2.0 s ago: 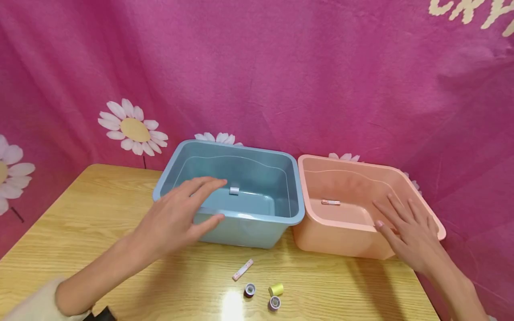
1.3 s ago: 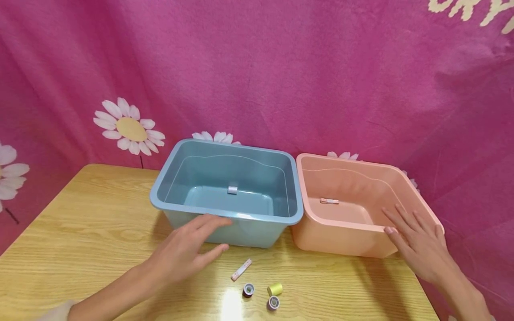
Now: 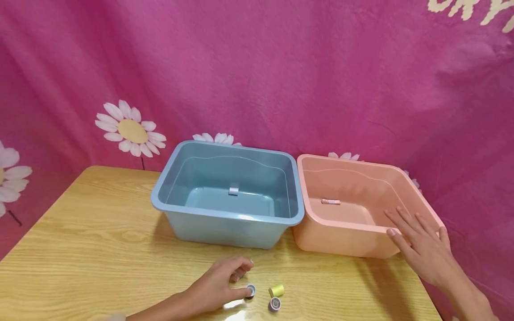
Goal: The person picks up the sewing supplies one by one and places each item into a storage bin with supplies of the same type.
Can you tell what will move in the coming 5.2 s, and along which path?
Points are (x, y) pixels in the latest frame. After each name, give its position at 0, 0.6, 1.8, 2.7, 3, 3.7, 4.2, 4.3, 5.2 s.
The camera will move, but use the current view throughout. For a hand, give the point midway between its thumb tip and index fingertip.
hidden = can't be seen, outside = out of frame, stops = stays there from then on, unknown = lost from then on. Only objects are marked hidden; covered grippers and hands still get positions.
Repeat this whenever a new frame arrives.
dark thread spool: (251, 292) (251, 292) (249, 283) (246, 265) (246, 260) (243, 243) (242, 231) (242, 227) (231, 197)
left hand: (257, 274) (258, 281) (255, 281) (253, 263) (253, 259) (249, 242) (250, 230) (250, 228) (239, 198)

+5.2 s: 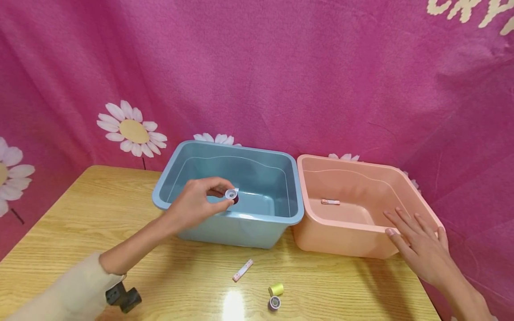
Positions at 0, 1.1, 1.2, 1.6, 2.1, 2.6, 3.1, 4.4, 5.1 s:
left hand: (239, 198) (242, 190) (242, 190) (244, 192) (243, 195) (242, 197) (243, 197) (245, 192) (250, 187)

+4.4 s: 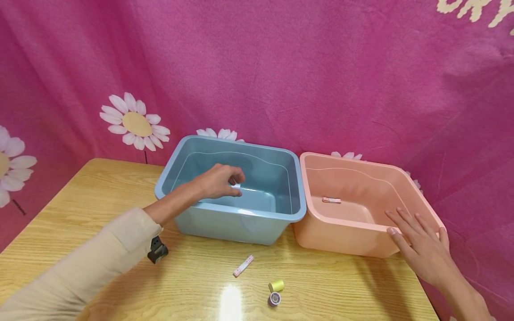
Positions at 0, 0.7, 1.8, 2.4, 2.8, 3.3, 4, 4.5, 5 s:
left hand: (247, 188) (252, 183) (279, 218) (281, 249) (279, 264) (277, 274) (277, 277) (279, 279) (278, 282)

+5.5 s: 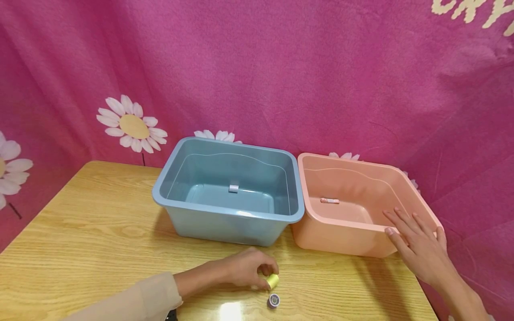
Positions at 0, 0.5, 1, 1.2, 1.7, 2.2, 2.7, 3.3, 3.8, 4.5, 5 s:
yellow thread spool: (272, 281) (272, 270) (273, 263) (274, 258) (274, 238) (271, 212) (261, 198) (251, 187) (247, 181) (241, 181) (241, 181)
left hand: (276, 277) (275, 268) (276, 260) (276, 254) (276, 238) (273, 214) (264, 199) (255, 188) (251, 183) (245, 181) (245, 181)

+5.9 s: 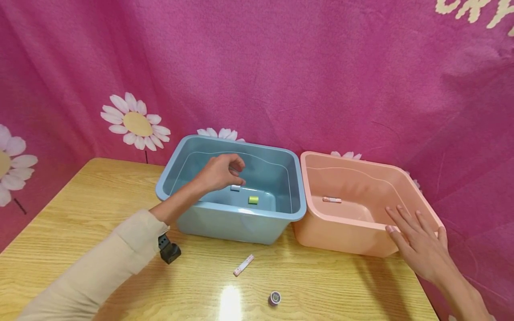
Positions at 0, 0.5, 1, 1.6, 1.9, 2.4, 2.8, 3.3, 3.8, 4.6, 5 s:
purple thread spool: (275, 298) (275, 298) (275, 298) (275, 298) (275, 298) (275, 298) (275, 298) (275, 298) (275, 299) (279, 281) (278, 266)
left hand: (249, 176) (258, 176) (269, 193) (281, 228) (281, 243) (280, 268) (282, 284) (282, 295) (280, 297) (284, 278) (284, 265)

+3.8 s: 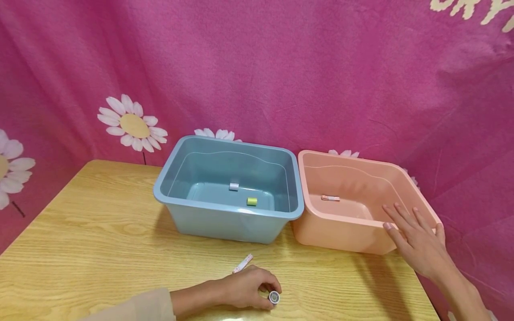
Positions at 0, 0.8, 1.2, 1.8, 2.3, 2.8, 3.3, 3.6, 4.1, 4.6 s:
purple thread spool: (274, 298) (278, 280) (276, 266) (273, 250) (264, 228) (258, 213) (252, 196) (250, 188) (247, 181) (249, 175)
left hand: (279, 296) (283, 277) (282, 264) (278, 248) (270, 227) (264, 213) (258, 197) (256, 191) (253, 183) (253, 178)

